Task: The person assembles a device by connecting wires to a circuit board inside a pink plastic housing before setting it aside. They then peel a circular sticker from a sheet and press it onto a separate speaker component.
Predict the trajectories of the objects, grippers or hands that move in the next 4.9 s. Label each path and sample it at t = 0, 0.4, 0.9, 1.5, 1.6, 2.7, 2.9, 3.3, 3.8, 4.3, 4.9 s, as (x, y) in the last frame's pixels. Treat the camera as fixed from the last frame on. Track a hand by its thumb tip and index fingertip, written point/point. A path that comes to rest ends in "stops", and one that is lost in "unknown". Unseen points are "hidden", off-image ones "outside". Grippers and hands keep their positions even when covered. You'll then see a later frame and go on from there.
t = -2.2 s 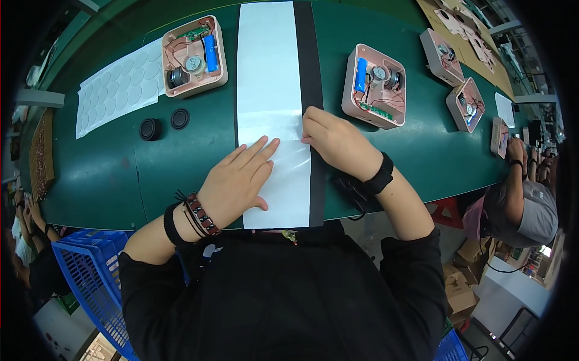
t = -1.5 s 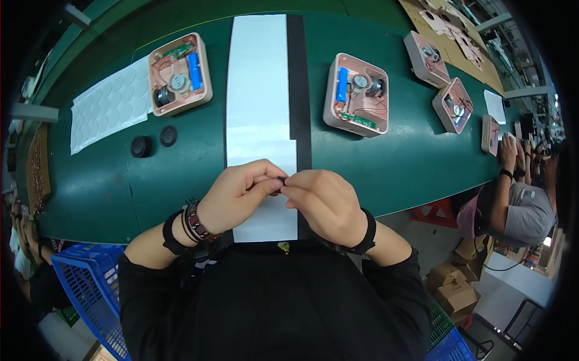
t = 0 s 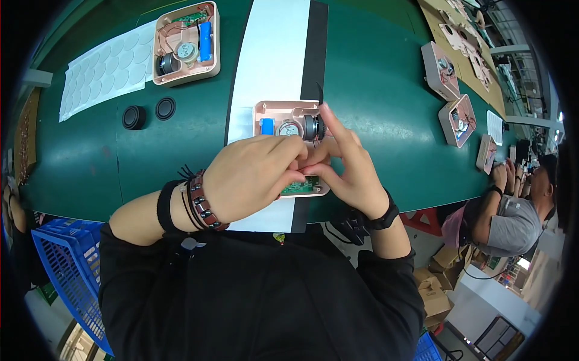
black foam tape strip: (320, 94) (315, 159) (298, 159) (299, 167) (300, 167) (296, 160) (295, 163) (295, 164) (296, 166) (295, 169) (296, 162)
left hand: (295, 179)/(290, 164) (282, 164)/(280, 158) (283, 166)/(278, 161) (284, 167)/(278, 162) (286, 170)/(281, 163) (283, 163)/(280, 161) (284, 163)/(281, 161) (288, 163)/(291, 156) (289, 168)/(290, 160) (284, 166)/(282, 165) (288, 164)/(284, 168)
right hand: (308, 171)/(316, 109) (317, 155)/(310, 118) (299, 160)/(294, 113) (313, 166)/(307, 163) (313, 168)/(307, 168) (298, 166)/(301, 152) (296, 169)/(299, 159) (299, 166)/(305, 156) (307, 164)/(302, 159) (301, 169)/(305, 162) (303, 165)/(304, 157)

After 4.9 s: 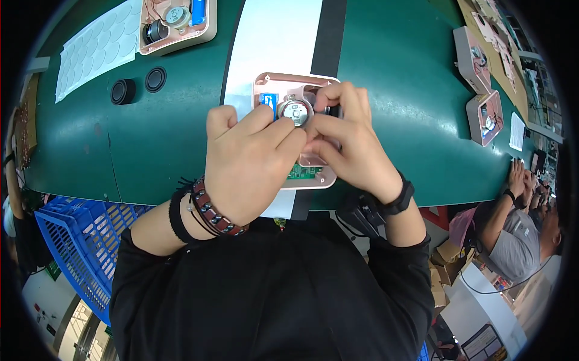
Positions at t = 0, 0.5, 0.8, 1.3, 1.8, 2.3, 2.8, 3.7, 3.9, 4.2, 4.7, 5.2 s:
pink speaker housing: (296, 128) (299, 122) (431, 55) (445, 60) stops
pink speaker housing: (177, 20) (177, 20) (181, 10) (213, 10) (251, 87) (251, 83) (247, 85) (253, 87) (256, 87) (258, 91) stops
black foam tape strip: hidden hidden hidden (313, 93) (315, 88) (317, 86) (268, 160) (241, 29) (279, 17) (277, 26) (270, 54) (264, 82)
left hand: (290, 144)/(284, 149) (193, 96)/(181, 68) (168, 47)/(166, 27) (201, 68)/(211, 60) (243, 151)/(246, 140) (258, 162)/(260, 149) (251, 170)/(254, 158) (232, 71)/(227, 60) (233, 71)/(228, 64) (248, 84)/(249, 75) stops
right hand: (309, 146)/(310, 136) (305, 175)/(310, 173) (417, 84)/(428, 77) (313, 98)/(319, 85) (331, 85)/(336, 74) (322, 96)/(323, 88) (274, 173)/(269, 173) (268, 87)/(249, 29) (275, 91)/(273, 25) (275, 88)/(275, 23) (280, 88)/(284, 70) (276, 83)/(281, 72)

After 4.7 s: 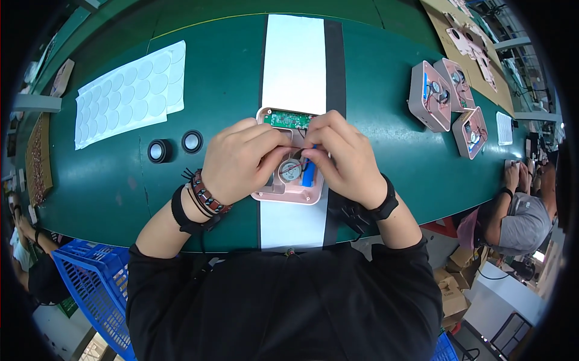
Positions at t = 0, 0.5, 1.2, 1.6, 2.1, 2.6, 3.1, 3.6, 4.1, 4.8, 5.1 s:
black foam tape strip: (296, 123) (293, 146) (294, 146) (295, 146) (298, 142) (297, 145) (297, 146) (296, 148) (295, 150) stops
right hand: (306, 151)/(310, 138) (302, 146)/(307, 139) (302, 148)/(307, 140) (304, 150)/(305, 144) (308, 150)/(307, 146) (304, 146)/(305, 147) (303, 147)/(303, 140) (302, 148)/(303, 146) (303, 148)/(304, 149) (302, 155)/(306, 152) (300, 155)/(301, 149)

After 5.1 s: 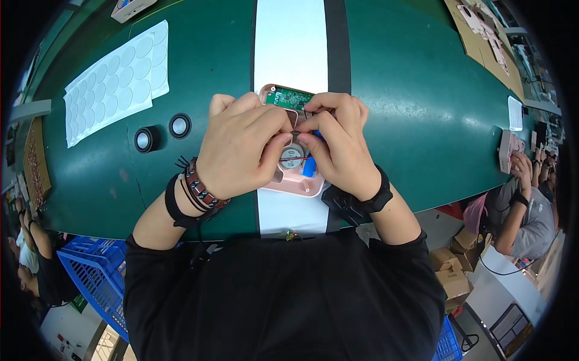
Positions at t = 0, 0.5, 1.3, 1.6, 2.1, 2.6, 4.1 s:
pink speaker housing: (291, 141) (289, 143) (430, 62) (472, 77) stops
pink speaker housing: (134, 7) outside outside outside (282, 129) (282, 150) (283, 136)
black foam tape strip: hidden hidden hidden hidden (334, 107) (379, 105) (288, 80)
left hand: (280, 135)/(279, 136) (281, 125)/(281, 122) outside outside (286, 172)/(296, 167) (289, 183)/(290, 172) (284, 157)/(287, 140)
right hand: (303, 136)/(305, 129) (302, 127)/(306, 124) (420, 110)/(428, 106) (453, 88)/(461, 84) (330, 116)/(336, 105) (375, 123)/(381, 121) (302, 142)/(293, 91)

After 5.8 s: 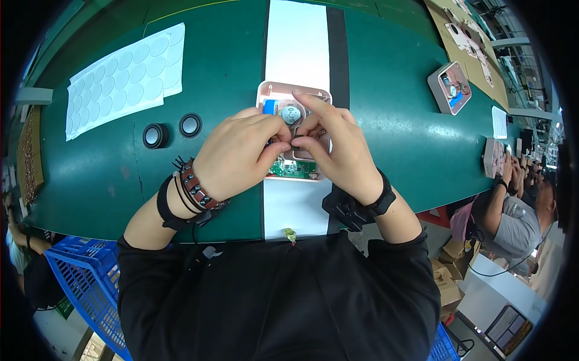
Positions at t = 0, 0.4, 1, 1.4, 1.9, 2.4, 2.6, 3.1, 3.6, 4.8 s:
black foam tape strip: (295, 144) (298, 138) (299, 147) (297, 153) (301, 147) (299, 142) (296, 137) (298, 141) (297, 143) (294, 156)
left hand: (281, 144)/(277, 142) (283, 142)/(279, 140) (290, 147)/(285, 142) (289, 145)/(287, 143) (292, 147)/(291, 146) (292, 150)/(289, 147) (287, 145)/(280, 142) (289, 143)/(278, 139) (288, 150)/(283, 145) (281, 152)/(281, 152)
right hand: (300, 143)/(294, 92) (297, 145)/(288, 106) (310, 147)/(311, 148) (307, 164)/(305, 160) (305, 148)/(312, 144) (306, 143)/(308, 136) (305, 145)/(302, 133) (301, 141)/(302, 137) (301, 141)/(305, 141) (299, 159)/(302, 152)

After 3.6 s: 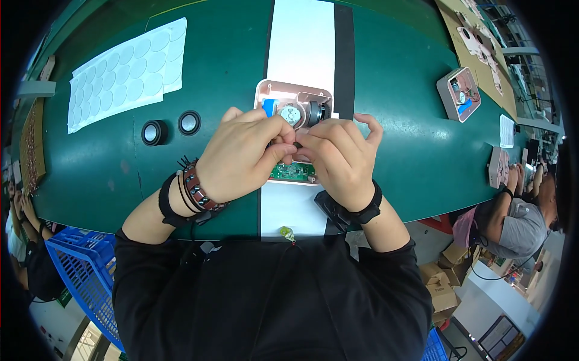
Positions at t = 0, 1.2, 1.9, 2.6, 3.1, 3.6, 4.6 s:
pink speaker housing: (292, 132) (301, 133) (304, 147) (299, 153) (300, 161) (301, 162) (428, 61)
pink speaker housing: hidden (70, 52) (70, 52) (70, 52) (70, 52) (70, 52) (119, 3)
black foam tape strip: (298, 144) (295, 158) (287, 146) hidden hidden hidden hidden
left hand: (288, 151)/(283, 146) (281, 153)/(282, 153) (277, 143)/(276, 144) (279, 148)/(282, 144) (280, 155)/(280, 154) (279, 154)/(285, 158) (113, 15)/(112, 2)
right hand: (303, 142)/(306, 143) (300, 160)/(303, 153) (294, 149)/(301, 141) (292, 154)/(299, 150) (294, 159)/(305, 156) (297, 163)/(308, 162) (415, 97)/(425, 84)

